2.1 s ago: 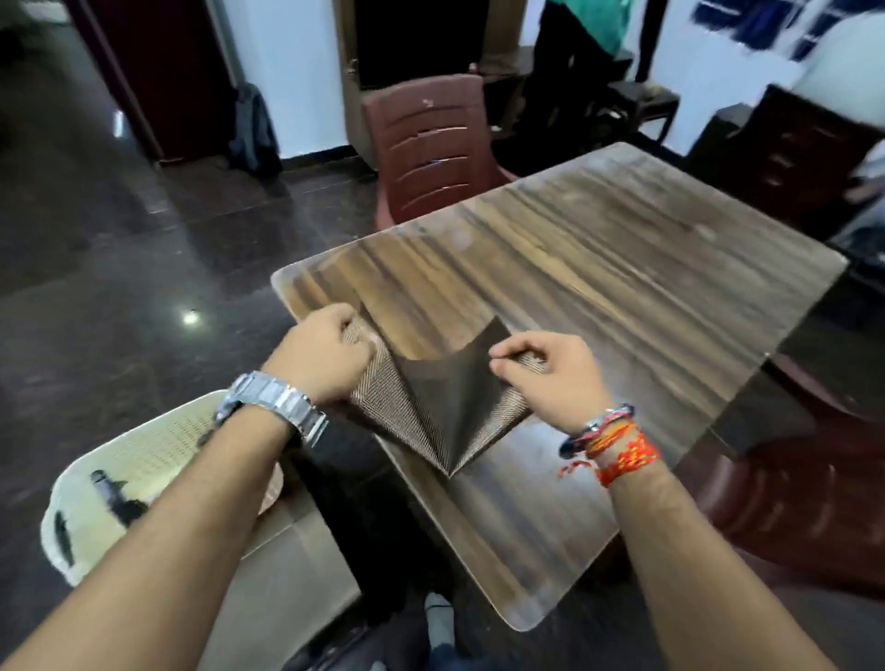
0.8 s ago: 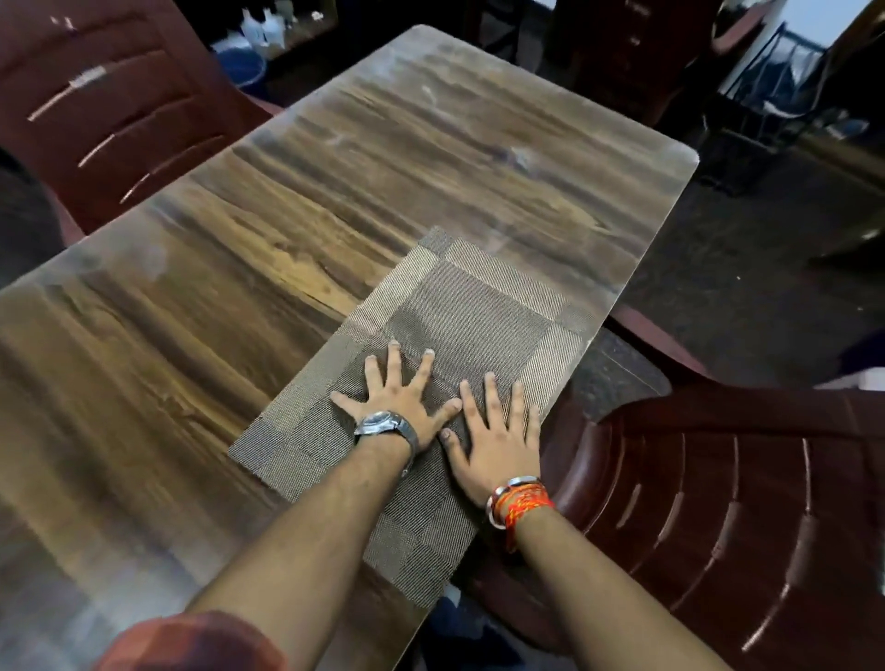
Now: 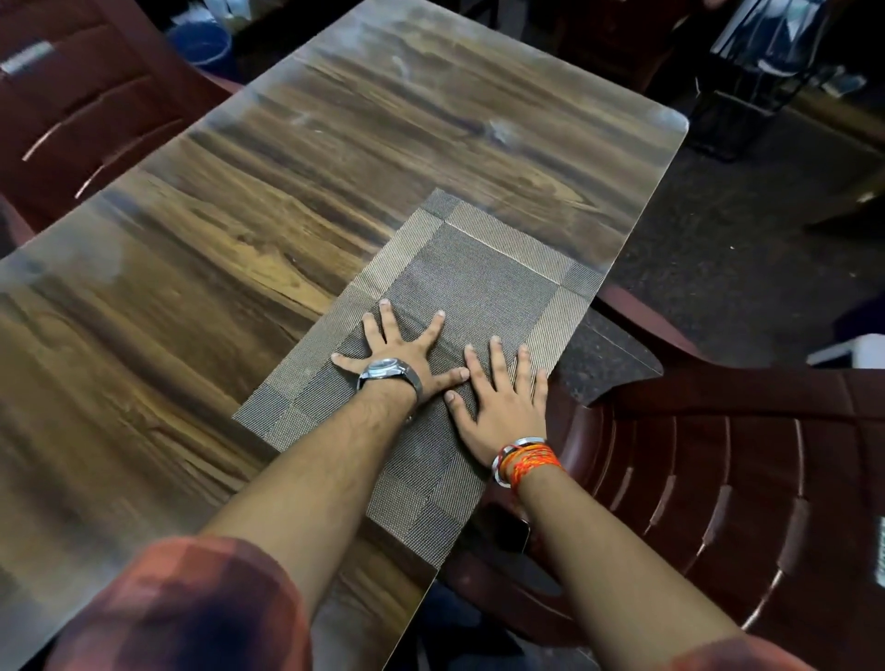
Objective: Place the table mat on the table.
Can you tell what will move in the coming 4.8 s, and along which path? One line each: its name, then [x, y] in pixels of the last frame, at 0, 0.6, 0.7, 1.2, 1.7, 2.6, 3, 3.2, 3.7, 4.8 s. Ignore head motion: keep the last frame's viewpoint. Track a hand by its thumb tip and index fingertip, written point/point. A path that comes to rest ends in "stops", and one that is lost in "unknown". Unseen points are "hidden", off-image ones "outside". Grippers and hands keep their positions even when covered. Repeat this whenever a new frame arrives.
grey-brown woven table mat: [422, 362] [434, 346] stops
left hand: [472, 373]/[441, 311] [480, 362]/[448, 302] [480, 362]/[448, 302] [493, 365]/[501, 333] [423, 324]/[396, 283] [433, 387]/[396, 348] [415, 399]/[363, 349] [284, 478]/[232, 429] outside outside
right hand: [451, 392]/[472, 346] [458, 382]/[478, 338] [458, 383]/[478, 338] [499, 358]/[518, 322] [495, 356]/[521, 324] [481, 312]/[478, 266] [452, 303]/[453, 263] [312, 394]/[306, 348] outside outside

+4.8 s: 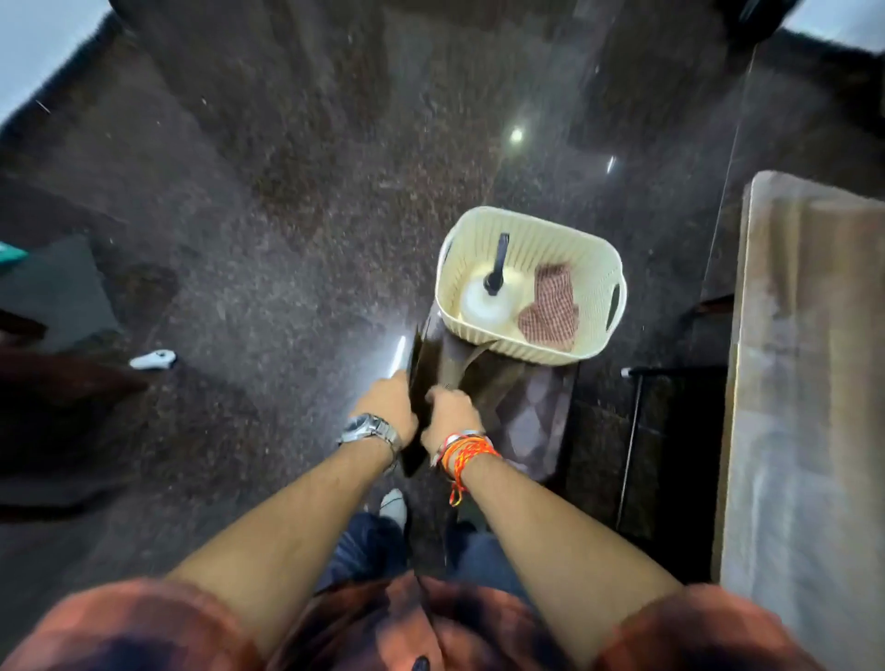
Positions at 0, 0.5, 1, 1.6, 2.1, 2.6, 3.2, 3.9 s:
grey-brown woven table mat: [442, 380] [335, 211] [458, 99] [697, 31] [860, 54] outside outside outside
left hand: [404, 402]/[400, 388] [242, 168]/[244, 155] [376, 13]/[383, 10] outside outside outside outside outside
right hand: [430, 425]/[427, 400] [321, 193]/[328, 182] [463, 73]/[472, 64] [723, 1]/[726, 0] outside outside outside outside

